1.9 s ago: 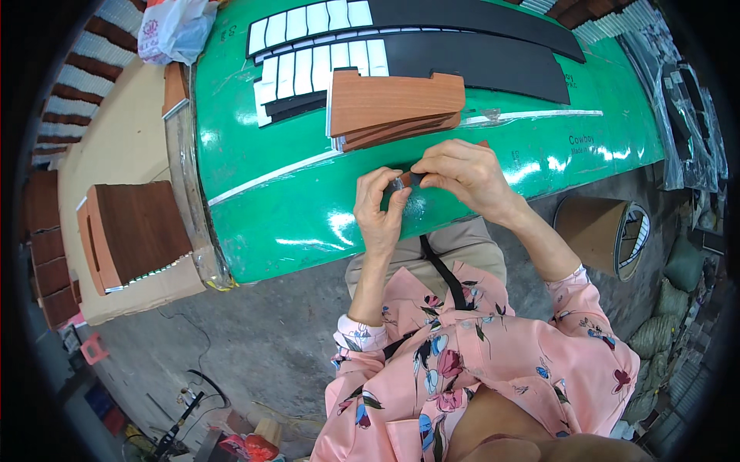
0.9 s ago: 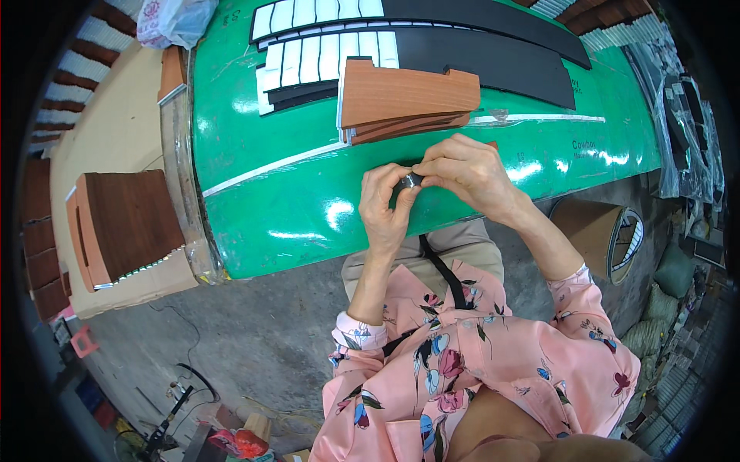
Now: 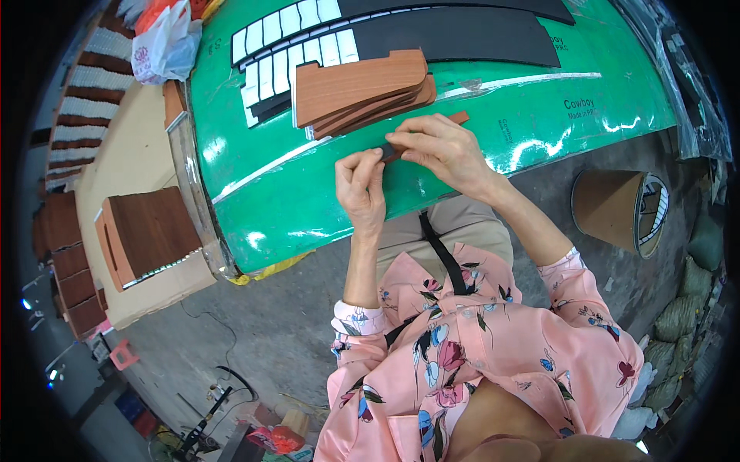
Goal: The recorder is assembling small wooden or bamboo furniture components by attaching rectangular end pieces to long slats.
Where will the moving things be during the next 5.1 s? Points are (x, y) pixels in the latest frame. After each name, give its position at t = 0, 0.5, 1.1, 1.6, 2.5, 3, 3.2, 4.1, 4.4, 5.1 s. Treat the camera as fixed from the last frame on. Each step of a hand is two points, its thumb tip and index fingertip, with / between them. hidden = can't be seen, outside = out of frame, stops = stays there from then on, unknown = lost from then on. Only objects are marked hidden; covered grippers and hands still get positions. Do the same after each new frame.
notched wooden panel: (421, 137) (416, 144) (427, 159) (431, 163) (391, 160) (380, 164) (380, 165) (381, 170) stops
small black foam pad: (390, 151) (377, 164) (395, 178) (378, 175) (346, 170) (334, 176) (335, 176) (340, 182) stops
small black foam pad: hidden hidden hidden hidden (497, 42) (467, 144) (461, 147) (422, 154) stops
left hand: (381, 164)/(375, 154) (383, 177)/(392, 161) (399, 194)/(409, 176) (413, 197)/(412, 185) (344, 178)/(350, 166) (395, 186)/(395, 165) (404, 181)/(403, 160) (408, 180)/(412, 164) (406, 180)/(411, 163) (408, 179)/(417, 164)
right hand: (406, 160)/(394, 140) (429, 68)/(417, 53) (334, 9)/(334, 1) (332, 7)/(335, 4) (504, 34)/(487, 35) (475, 137)/(460, 141) (468, 144)/(450, 144) (430, 164)/(423, 147) stops

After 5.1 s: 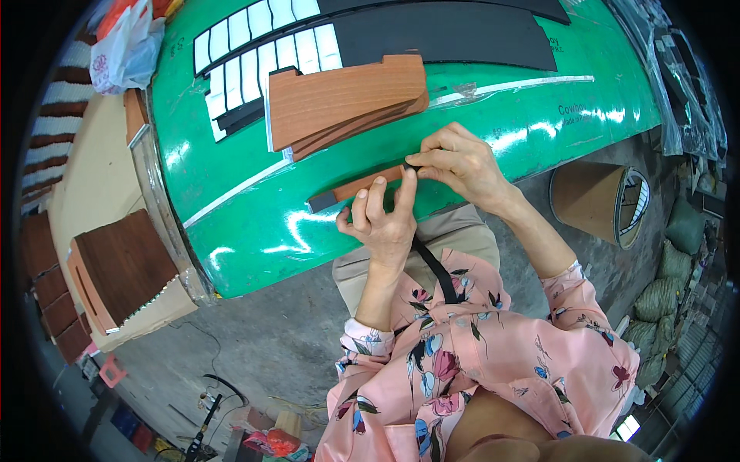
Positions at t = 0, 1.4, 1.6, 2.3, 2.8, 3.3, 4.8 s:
notched wooden panel: (364, 185) (367, 172) (367, 182) (335, 98) (372, 117) (413, 204) (403, 198)
stack of notched wooden panels: (347, 105) (347, 105) (347, 105) (342, 107) (364, 108) (389, 166) (382, 155)
small black foam pad: (321, 201) (317, 179) (298, 175) (276, 78) (308, 99) (369, 229) (363, 218)
small black foam pad: (412, 166) (413, 155) (419, 145) (388, 52) (422, 69) (454, 184) (448, 178)
left hand: (398, 191)/(409, 176) (342, 209)/(315, 192) (298, 208)/(279, 190) (255, 93)/(280, 96) (298, 117)/(294, 103) (364, 253)/(295, 145) unknown
right hand: (422, 177)/(415, 159) (420, 167)/(416, 147) (434, 163)/(433, 141) (435, 52)/(415, 65) (446, 96)/(410, 70) (459, 203)/(442, 113) (458, 125)/(429, 91)

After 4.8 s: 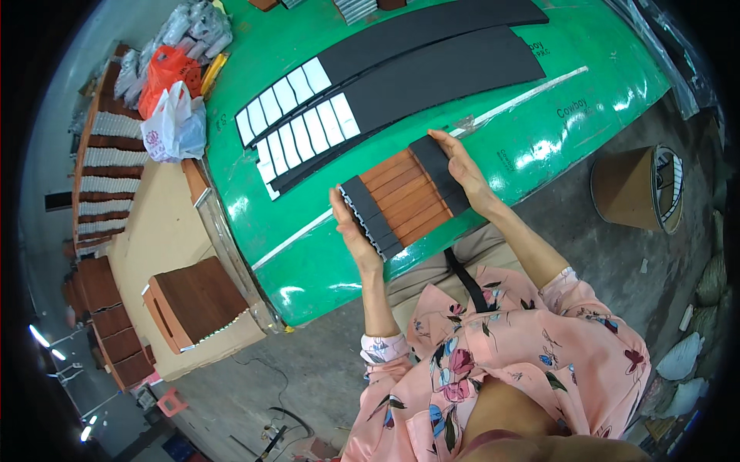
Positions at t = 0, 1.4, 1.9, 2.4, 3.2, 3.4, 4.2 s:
notched wooden panel: (424, 229) (425, 224) (429, 222) (441, 218) (442, 219) (442, 219) hidden
right hand: (454, 160)/(432, 134) (408, 183)/(417, 122) (402, 164)/(412, 110) (332, 228)/(333, 168) (327, 234)/(322, 172) (330, 227)/(324, 169) (317, 214)/(315, 164)

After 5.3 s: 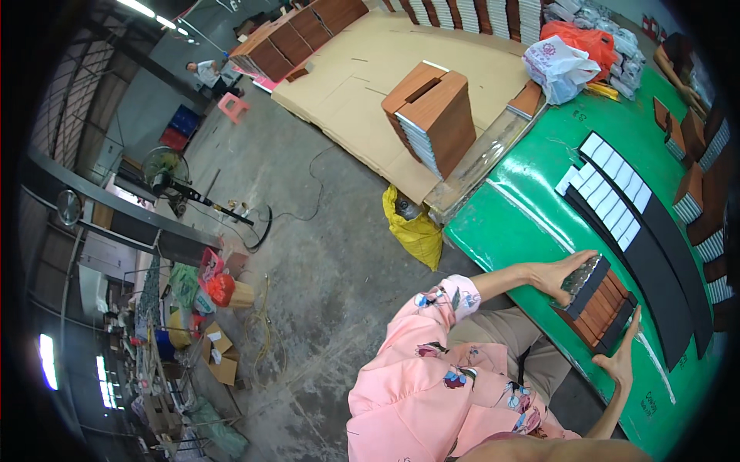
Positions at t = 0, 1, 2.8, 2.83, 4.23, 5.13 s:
stack of notched wooden panels: (599, 306) (589, 307) (572, 351) (574, 345) (580, 339) (691, 202)
left hand: (563, 309)/(592, 250) (539, 316)/(587, 262) (546, 358)/(545, 306) (544, 355)/(542, 302) (529, 317)/(543, 316) (691, 195)/(699, 183)
right hand: (596, 364)/(640, 308) (627, 322)/(630, 300) (625, 363)/(615, 326) (624, 360)/(613, 321) (590, 372)/(601, 362) (689, 250)/(679, 222)

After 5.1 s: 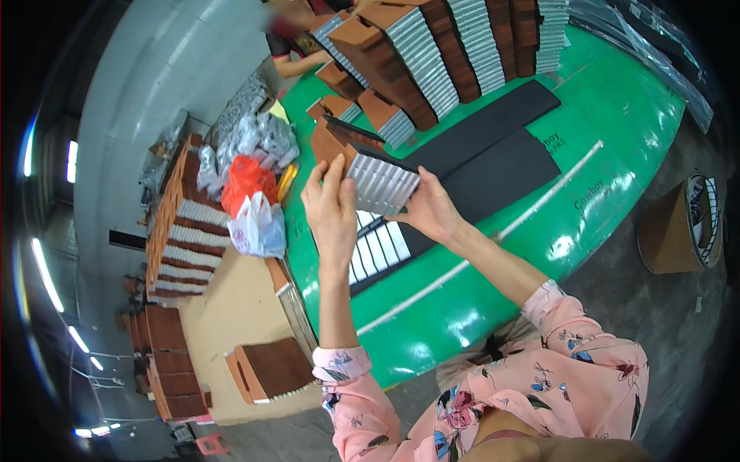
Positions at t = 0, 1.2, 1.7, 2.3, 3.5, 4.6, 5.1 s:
stack of notched wooden panels: (364, 165) (354, 94) (360, 91) (354, 99) (356, 92) (380, 97) (380, 97)
left hand: (348, 182)/(338, 160) (337, 91)/(338, 77) (350, 90)/(348, 78) (318, 111)/(340, 104) (324, 102)/(344, 95) (475, 383)/(489, 366) (464, 411)/(490, 387)
right hand: (420, 167)/(392, 171) (387, 102)/(368, 105) (398, 98)/(381, 105) (514, 266)/(508, 262) (517, 258)/(511, 254) (519, 201)/(513, 193) (513, 189)/(507, 183)

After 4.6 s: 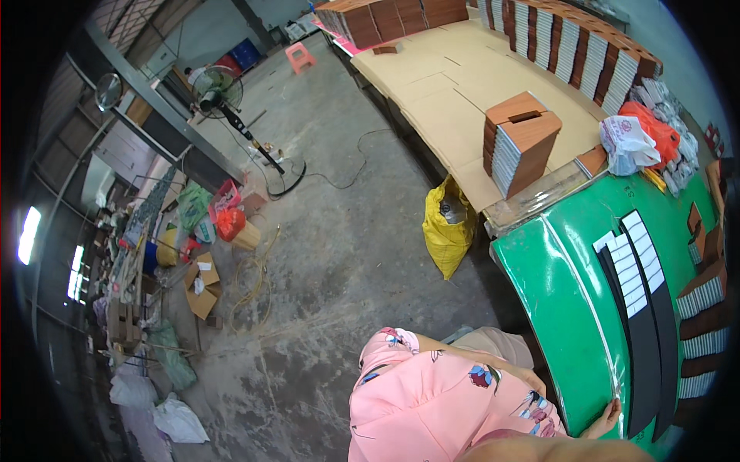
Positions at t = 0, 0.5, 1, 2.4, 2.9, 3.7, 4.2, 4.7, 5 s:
left hand: (541, 393)/(542, 399) (536, 394)/(536, 407) (537, 427)/(513, 428) (558, 427)/(569, 404) (552, 429)/(556, 412) (534, 423)/(502, 410) (526, 416)/(506, 403) (546, 413)/(522, 412) (536, 426)/(544, 428)

